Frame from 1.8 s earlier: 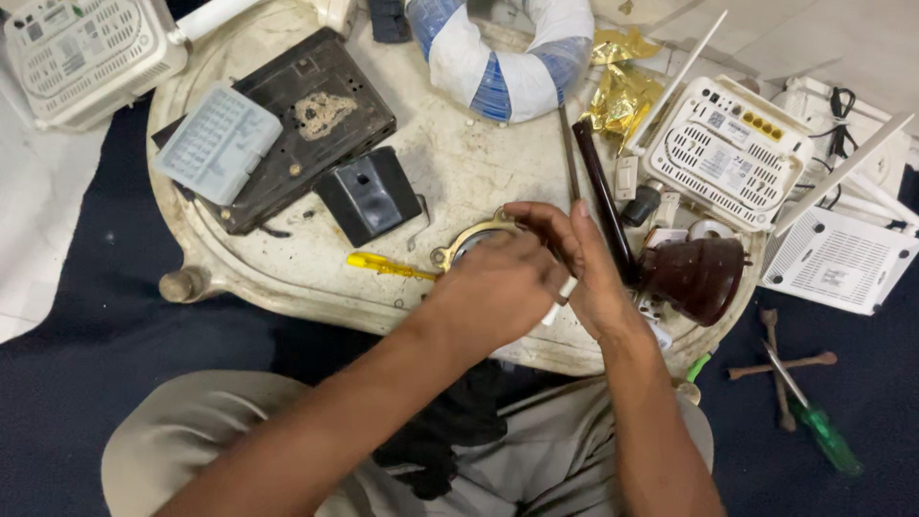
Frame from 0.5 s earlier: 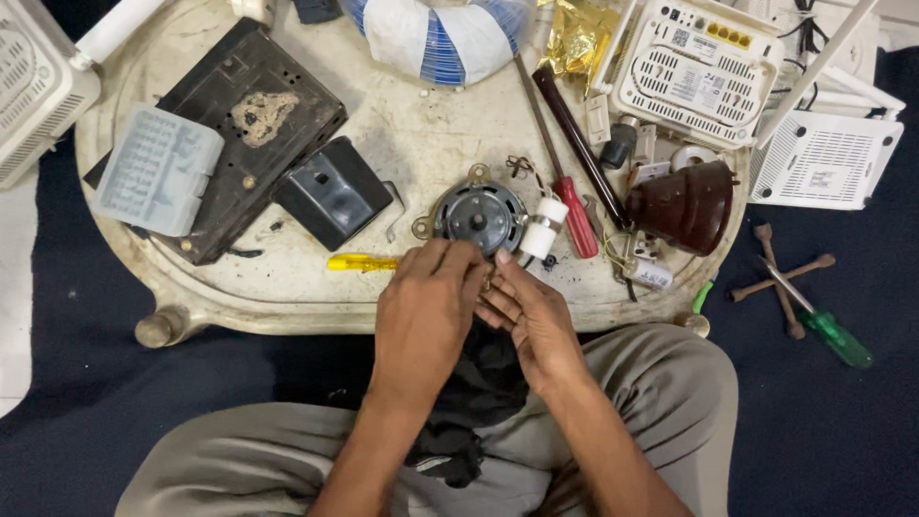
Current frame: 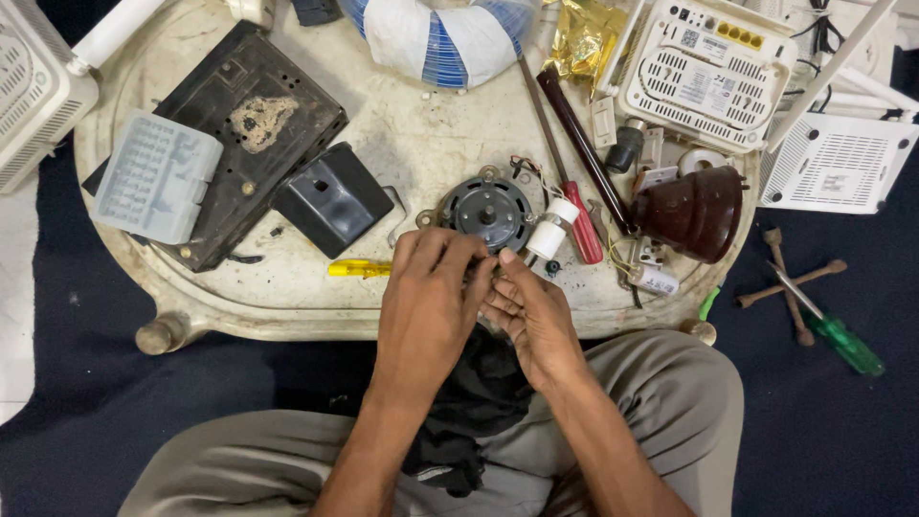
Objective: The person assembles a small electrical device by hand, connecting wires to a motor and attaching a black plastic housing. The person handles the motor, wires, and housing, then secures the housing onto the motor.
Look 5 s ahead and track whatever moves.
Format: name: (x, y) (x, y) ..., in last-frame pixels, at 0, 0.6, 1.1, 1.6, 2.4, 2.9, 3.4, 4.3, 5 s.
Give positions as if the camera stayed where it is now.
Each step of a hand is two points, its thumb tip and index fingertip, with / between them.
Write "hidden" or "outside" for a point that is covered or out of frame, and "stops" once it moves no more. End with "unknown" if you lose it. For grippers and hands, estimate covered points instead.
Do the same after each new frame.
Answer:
left hand: (488, 268)/(479, 247) (481, 287)/(482, 267) (493, 288)/(481, 273) (480, 294)/(492, 264) (486, 291)/(482, 243) (496, 283)/(480, 231) (496, 280)/(479, 234) (503, 285)/(479, 233) (497, 275)/(480, 229)

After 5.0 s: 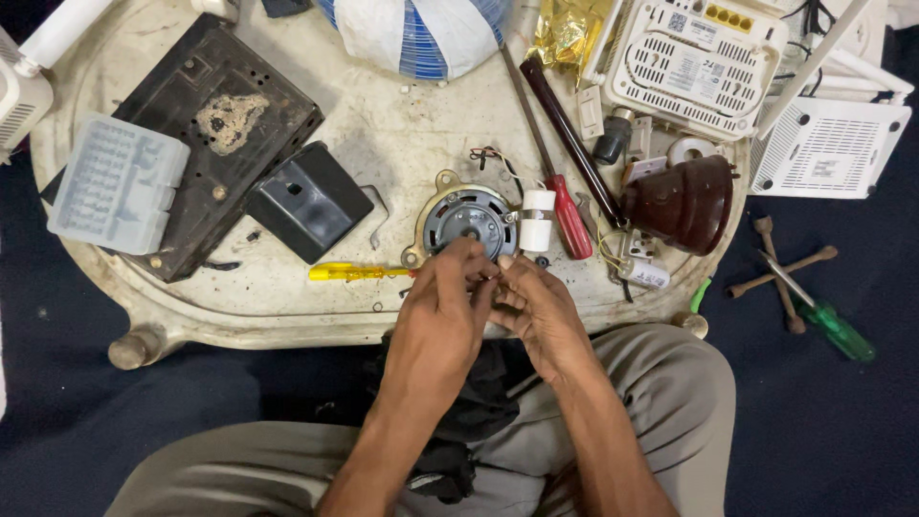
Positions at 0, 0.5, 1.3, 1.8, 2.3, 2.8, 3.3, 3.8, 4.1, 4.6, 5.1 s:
round electric motor with white capacitor: (468, 230) (469, 232) (467, 232) (468, 232) (470, 229) (468, 232) (464, 234) (469, 238) (474, 230) (481, 221) (476, 213)
left hand: (491, 282)/(472, 236) (494, 292)/(469, 237) (490, 285)/(461, 225) (493, 285)/(461, 228) (495, 285)/(480, 256) (501, 286)/(486, 247) (487, 297)/(495, 269) (454, 289)/(455, 257) (467, 279)/(464, 242) (467, 264)/(457, 218) (453, 231)/(440, 218)
right hand: (511, 265)/(497, 269) (508, 261)/(499, 263) (507, 261)/(497, 263) (507, 259)/(499, 263) (513, 257)/(495, 262) (513, 260)/(502, 264) (515, 261)/(497, 257) (521, 243)/(500, 240) (526, 228)/(485, 237) (532, 225)/(470, 238) (521, 231)/(466, 236)

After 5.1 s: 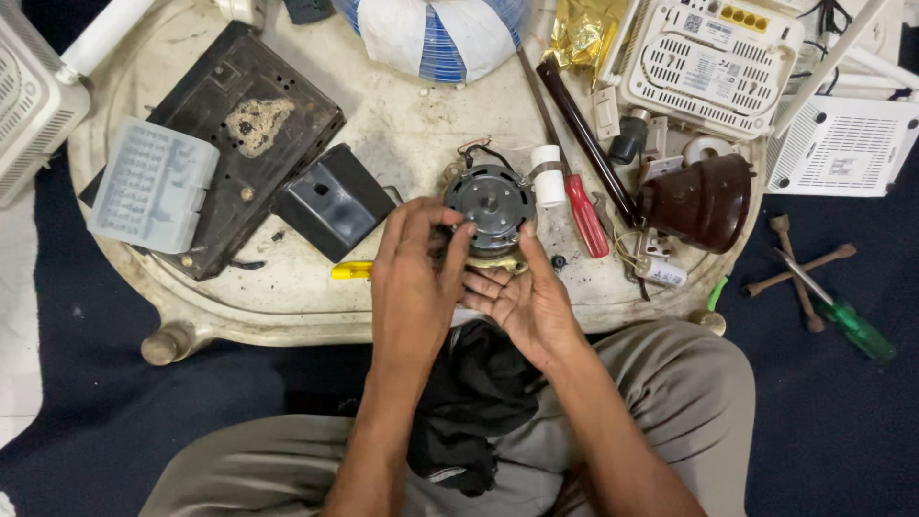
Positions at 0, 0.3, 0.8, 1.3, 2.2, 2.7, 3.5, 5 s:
round electric motor with white capacitor: (490, 211) (491, 208) (491, 215) (487, 217) (478, 225) (481, 225) (483, 229) (503, 247)
left hand: (468, 229)/(455, 216) (476, 238)/(462, 228) (476, 252)/(471, 235) (472, 258)/(462, 238) (471, 277)/(457, 265) (477, 279)/(460, 269) (466, 267)/(443, 229) (480, 253)/(472, 244)
right hand: (534, 228)/(478, 234) (519, 240)/(485, 244) (504, 250)/(483, 256) (499, 251)/(482, 254) (495, 259)/(499, 247) (496, 259)/(500, 245) (494, 261)/(504, 244) (508, 263)/(476, 197)

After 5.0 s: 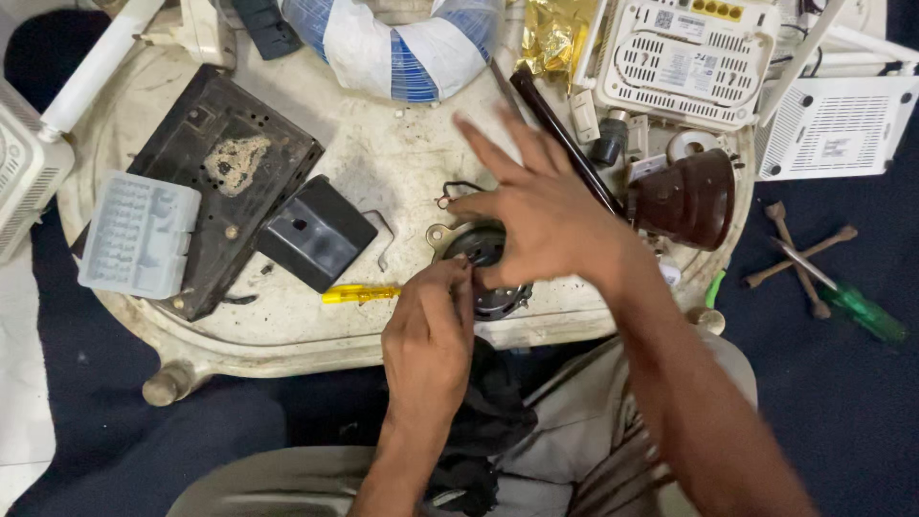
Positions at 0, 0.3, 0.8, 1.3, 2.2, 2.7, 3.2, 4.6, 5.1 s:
round electric motor with white capacitor: (488, 270) (492, 273) (496, 273) (506, 274) (514, 277) (514, 276) (513, 276) (511, 278) (521, 280)
left hand: (462, 279)/(452, 273) (466, 279)/(453, 268) (471, 273)/(461, 248) (490, 267)/(482, 245) (496, 276)/(491, 254) (496, 273)/(488, 256) (495, 277)/(490, 255) (488, 289)/(481, 259) (489, 287)/(488, 263)
right hand: (497, 284)/(460, 218) (487, 289)/(451, 227) (488, 281)/(457, 237) (502, 284)/(483, 241) (500, 291)/(492, 220) (501, 293)/(493, 219) (503, 294)/(493, 216) (504, 289)/(488, 222) (508, 282)/(491, 209)

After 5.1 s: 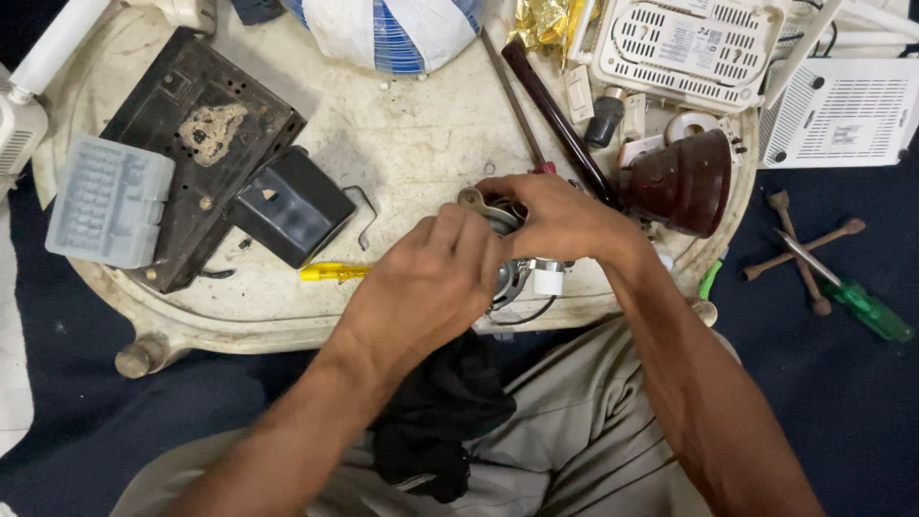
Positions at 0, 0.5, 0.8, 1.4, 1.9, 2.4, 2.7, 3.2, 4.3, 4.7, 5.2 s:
round electric motor with white capacitor: (504, 258) (507, 258) (511, 258) (492, 259) (497, 269) (475, 250) (479, 257) stops
left hand: (468, 263)/(467, 238) (470, 262)/(468, 238) (474, 265)/(466, 247) (451, 246)/(452, 219) (464, 254)/(465, 233) (406, 273)/(395, 243) (443, 271)/(432, 247) (480, 291)/(462, 246) (467, 222)/(444, 174) (472, 215)/(444, 195) (435, 225)/(407, 186)
right hand: (493, 261)/(478, 186) (490, 255)/(477, 191) (497, 256)/(476, 192) (481, 260)/(485, 187) (493, 258)/(486, 192) (469, 260)/(484, 175) (480, 232)/(483, 189) (523, 253)/(540, 187) (527, 238)/(537, 210) (498, 263)/(513, 204) (490, 271)/(505, 206)

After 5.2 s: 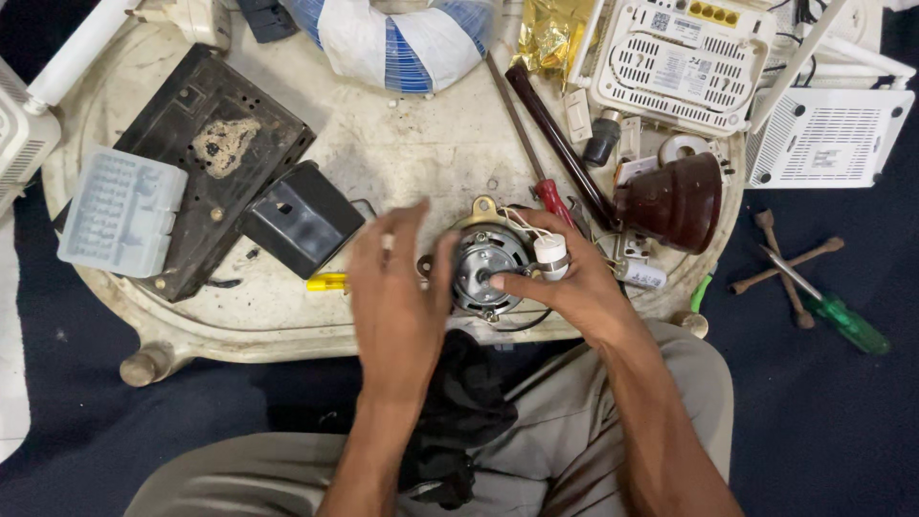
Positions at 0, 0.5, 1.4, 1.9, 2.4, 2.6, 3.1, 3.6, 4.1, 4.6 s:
round electric motor with white capacitor: (488, 269) (479, 264) (506, 218) (514, 278) (504, 274) (515, 272) (507, 291) (504, 304) (497, 307) hidden
black plastic motor housing: (303, 218) (303, 207) (499, 280) (440, 252) (422, 244) (436, 254) (428, 239) (432, 244) (427, 240) (462, 278)
left hand: (449, 239)/(423, 201) (347, 249)/(316, 194) (470, 285)/(457, 230) (369, 235)/(411, 221) (337, 225)/(393, 209) (353, 230)/(404, 211) (341, 225)/(401, 208) (343, 228)/(405, 212) (333, 230)/(407, 212) (397, 252)/(438, 241)
right hand: (498, 284)/(512, 221) (495, 280)/(508, 215) (579, 237)/(551, 228) (558, 256)/(549, 233) (534, 290)/(534, 237) (527, 288)/(527, 239) (515, 275)/(518, 224) (513, 290)/(533, 215) (510, 302)/(522, 222) (534, 322)/(505, 269)

